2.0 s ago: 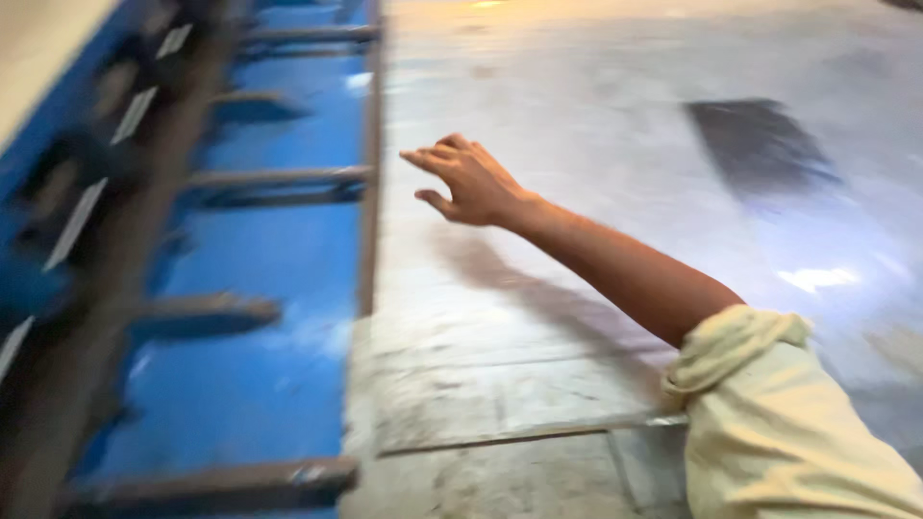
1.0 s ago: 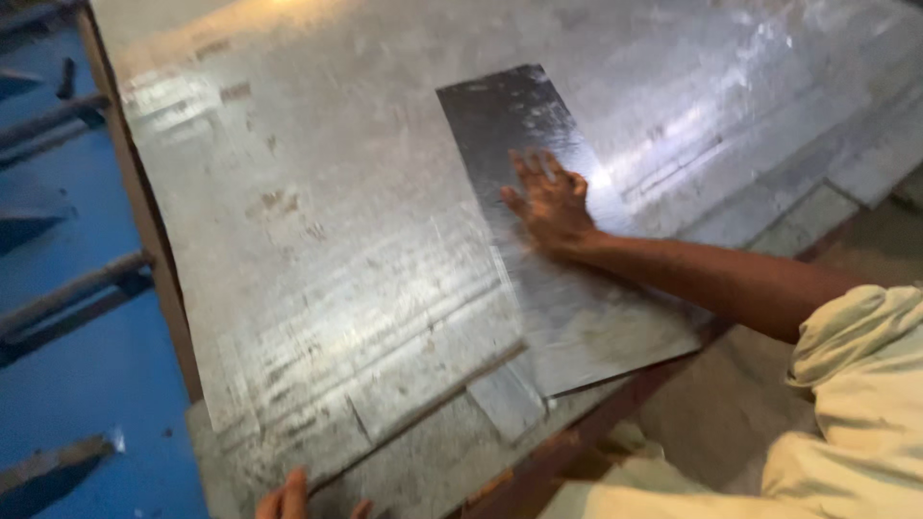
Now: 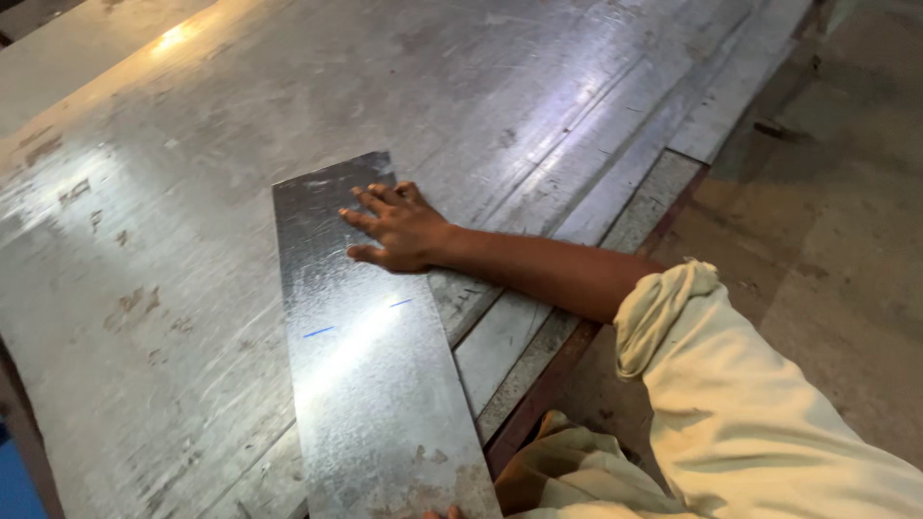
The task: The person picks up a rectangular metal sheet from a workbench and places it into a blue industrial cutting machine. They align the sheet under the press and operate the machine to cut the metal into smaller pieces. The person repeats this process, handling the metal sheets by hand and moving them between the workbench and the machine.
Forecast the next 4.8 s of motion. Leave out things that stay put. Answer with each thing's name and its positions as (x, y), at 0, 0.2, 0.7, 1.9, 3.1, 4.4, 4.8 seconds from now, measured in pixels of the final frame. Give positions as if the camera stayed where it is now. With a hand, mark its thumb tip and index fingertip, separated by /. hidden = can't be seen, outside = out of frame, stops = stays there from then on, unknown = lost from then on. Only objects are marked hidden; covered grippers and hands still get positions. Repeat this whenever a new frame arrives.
rectangular galvanized metal sheet: (369, 343) (364, 347) (267, 434) outside outside outside outside
right hand: (352, 254)/(345, 208) (341, 274)/(336, 226) (327, 323)/(328, 270) (205, 460)/(150, 446) (148, 478)/(120, 468) outside outside

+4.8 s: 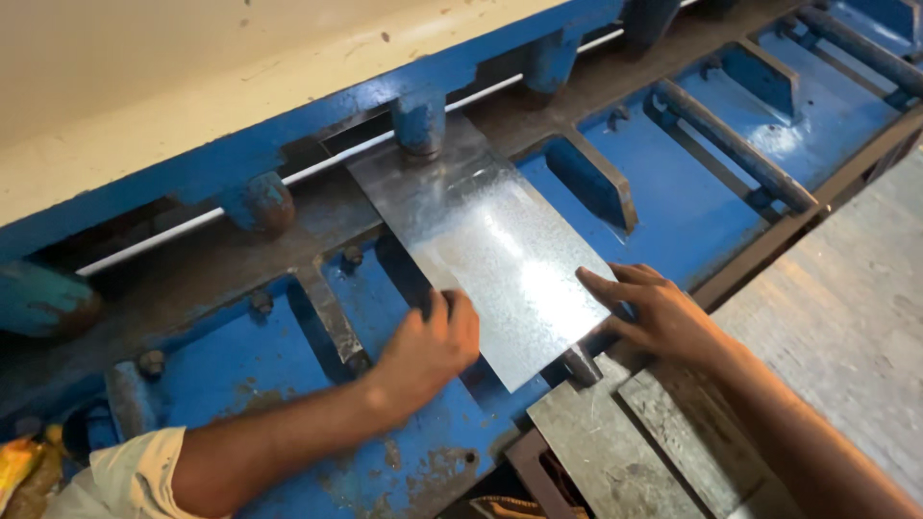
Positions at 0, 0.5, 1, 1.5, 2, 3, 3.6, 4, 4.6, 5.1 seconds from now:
rectangular galvanized metal sheet: (483, 248) (477, 226) (466, 210) (468, 208) (473, 209) (472, 213) (473, 210) stops
left hand: (448, 317)/(450, 296) (411, 258)/(406, 219) (421, 268)/(407, 219) (422, 270)/(404, 218) (424, 271)/(406, 217) (423, 268)/(406, 220) (418, 268)/(406, 222) (418, 271)/(411, 227) (411, 272)/(408, 227) (410, 269)/(411, 224)
right hand: (598, 327)/(583, 271) (567, 285)/(563, 233) (553, 263)/(558, 217) stops

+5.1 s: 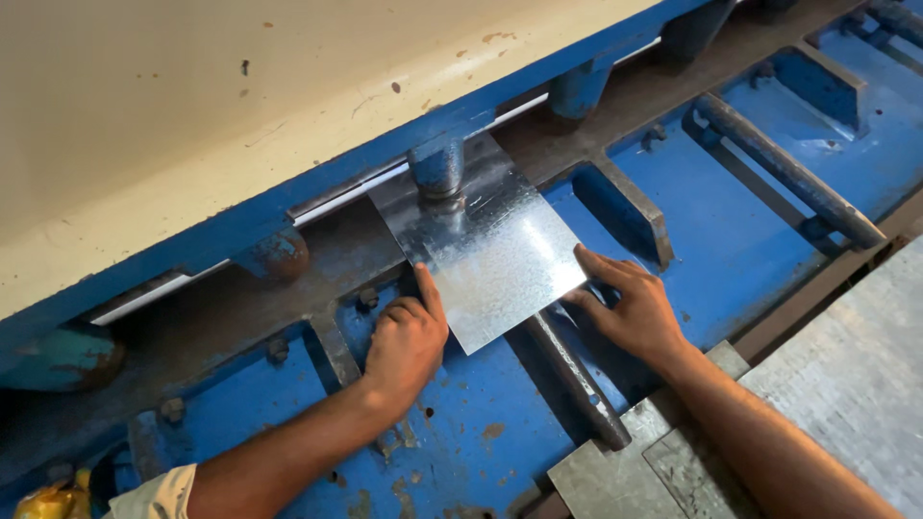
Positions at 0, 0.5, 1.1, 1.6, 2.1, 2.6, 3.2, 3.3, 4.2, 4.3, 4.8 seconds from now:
rectangular galvanized metal sheet: (480, 242) (472, 239) (454, 280) (394, 258) (396, 254) (351, 220) stops
left hand: (417, 311)/(416, 264) (419, 315)/(413, 267) (495, 384)/(418, 332) (439, 310)/(382, 311) (420, 311)/(382, 317) (390, 285)/(390, 277) (470, 430)/(460, 405) (468, 458)/(466, 425) (447, 460)/(468, 418) (447, 467)/(468, 419) (443, 478)/(469, 422)
right hand: (567, 299)/(577, 246) (581, 290)/(576, 247) (578, 289)/(584, 238) (577, 292)/(580, 243) (573, 299)/(569, 253) (570, 306)/(565, 258) stops

